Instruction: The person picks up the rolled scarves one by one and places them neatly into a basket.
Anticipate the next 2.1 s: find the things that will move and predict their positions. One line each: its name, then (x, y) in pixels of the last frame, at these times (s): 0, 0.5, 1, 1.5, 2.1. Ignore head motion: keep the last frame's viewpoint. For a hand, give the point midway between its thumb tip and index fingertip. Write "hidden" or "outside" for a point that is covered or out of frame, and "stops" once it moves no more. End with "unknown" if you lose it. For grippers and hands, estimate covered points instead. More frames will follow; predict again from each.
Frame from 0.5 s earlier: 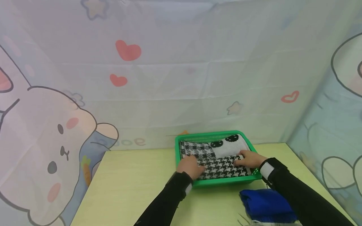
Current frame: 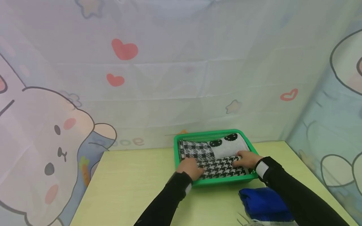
left hand: (203, 168) (204, 169) (203, 160) (204, 154) (204, 148)
right hand: (236, 158) (236, 157) (238, 155) (240, 151) (239, 148)

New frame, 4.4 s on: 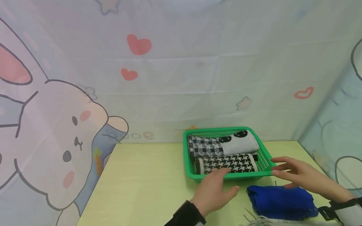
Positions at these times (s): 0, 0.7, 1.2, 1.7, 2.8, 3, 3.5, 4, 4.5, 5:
left hand: (235, 173) (248, 183) (252, 186) (253, 187) (253, 188) (253, 189) (254, 189) (255, 190) (256, 189) (254, 186)
right hand: (270, 161) (285, 167) (293, 170) (298, 173) (297, 180) (296, 182) (294, 185) (296, 186) (299, 187) (291, 185)

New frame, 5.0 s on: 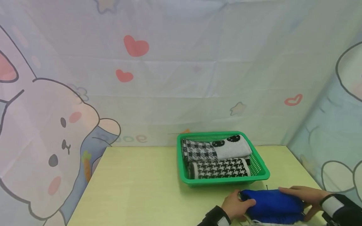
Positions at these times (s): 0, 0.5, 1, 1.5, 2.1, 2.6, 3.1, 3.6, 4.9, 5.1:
blue fringed rolled scarf: (273, 205) (272, 205) (271, 204) (271, 203) (273, 201) (268, 203) (269, 203) (269, 199) (272, 195) (269, 192)
left hand: (247, 190) (248, 190) (251, 190) (251, 188) (252, 185) (248, 186) (248, 186) (248, 183) (249, 178) (246, 175)
right hand: (282, 188) (279, 187) (278, 187) (277, 185) (279, 183) (276, 186) (275, 185) (277, 181) (283, 174) (281, 170)

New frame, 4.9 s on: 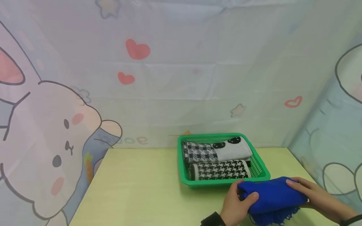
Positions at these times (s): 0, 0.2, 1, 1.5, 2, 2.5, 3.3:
blue fringed rolled scarf: (272, 196) (269, 193) (252, 176) (242, 169) (233, 163) (228, 158) (222, 147)
left hand: (249, 180) (247, 176) (231, 160) (222, 155) (215, 148) (210, 144) (205, 136)
right hand: (284, 176) (282, 172) (266, 158) (256, 152) (249, 147) (245, 143) (238, 133)

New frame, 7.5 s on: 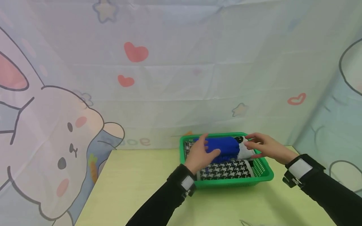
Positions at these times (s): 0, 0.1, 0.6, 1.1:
left hand: (215, 139) (217, 141) (225, 152) (233, 169)
right hand: (245, 138) (246, 141) (256, 152) (268, 167)

